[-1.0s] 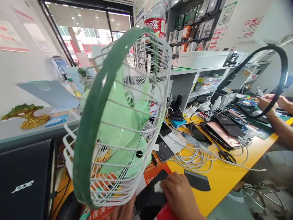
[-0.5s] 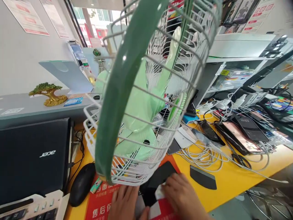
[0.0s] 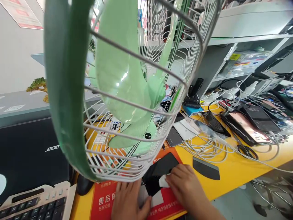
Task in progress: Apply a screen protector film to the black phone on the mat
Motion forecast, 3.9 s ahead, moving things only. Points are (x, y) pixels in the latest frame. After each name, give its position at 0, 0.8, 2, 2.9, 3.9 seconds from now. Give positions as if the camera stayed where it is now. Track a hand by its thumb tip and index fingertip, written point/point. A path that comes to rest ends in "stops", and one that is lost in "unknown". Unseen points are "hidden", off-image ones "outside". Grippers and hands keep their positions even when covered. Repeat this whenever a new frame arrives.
white cleaning wipe: (163, 182) hidden (160, 176) (172, 167) hidden
black phone: (160, 174) (162, 167) (161, 171) (161, 187) (165, 186)
left hand: (141, 195)/(141, 170) (143, 191)/(141, 167) (147, 189)/(148, 165) (141, 200)/(144, 175) (142, 202)/(145, 175)
right hand: (165, 177)/(166, 184) (152, 172)/(154, 179) (167, 173)/(165, 180) (174, 165)/(175, 172) (150, 179)/(150, 181)

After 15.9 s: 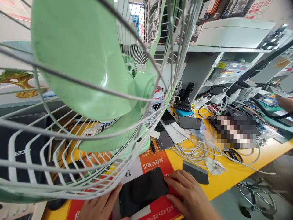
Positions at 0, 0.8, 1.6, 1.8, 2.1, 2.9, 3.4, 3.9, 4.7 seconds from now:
dark gray scraper card: (196, 173) (196, 173) (195, 173) (193, 175) (193, 176) (187, 172) stops
clear screen protector film: hidden hidden hidden hidden hidden hidden (209, 142) (206, 146) (182, 174)
left hand: (124, 212)/(119, 186) (127, 213)/(121, 186) outside/(122, 187) (124, 219)/(122, 187) (125, 218)/(122, 187) (126, 213)/(123, 187) (126, 213)/(123, 187) unknown
right hand: (168, 192)/(164, 182) (170, 198)/(163, 187) (196, 182)/(196, 167) (195, 182)/(194, 167) (193, 178)/(193, 168) (204, 165)/(201, 159) (206, 147)/(202, 135) (229, 145)/(205, 140) (197, 152)/(173, 154)

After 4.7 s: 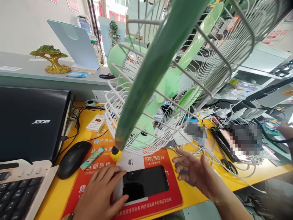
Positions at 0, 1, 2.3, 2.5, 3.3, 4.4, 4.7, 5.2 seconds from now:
clear screen protector film: (184, 170) (141, 183) stops
left hand: (125, 193)/(127, 173) (123, 203)/(126, 174) stops
right hand: (201, 153)/(177, 152) (143, 196)/(134, 177) (142, 195)/(134, 177) (143, 195)/(134, 178) (140, 195)/(135, 177) (143, 195)/(135, 177) (143, 194)/(136, 177) (144, 193)/(135, 176)

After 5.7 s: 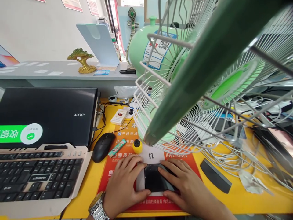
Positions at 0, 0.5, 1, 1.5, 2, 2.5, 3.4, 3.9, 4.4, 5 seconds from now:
left hand: (145, 191)/(147, 166) (146, 191)/(147, 167) (145, 191)/(147, 168) (145, 189)/(147, 166) (145, 189)/(147, 167) (145, 190)/(148, 166) (145, 187)/(153, 173) stops
right hand: (167, 189)/(157, 171) (167, 190)/(157, 171) (167, 191)/(157, 171) (166, 192)/(156, 171) (166, 190)/(156, 171) (166, 191)/(156, 171) (182, 188)/(173, 163) (174, 193)/(168, 169) (179, 190)/(175, 171) (224, 181)/(219, 170)

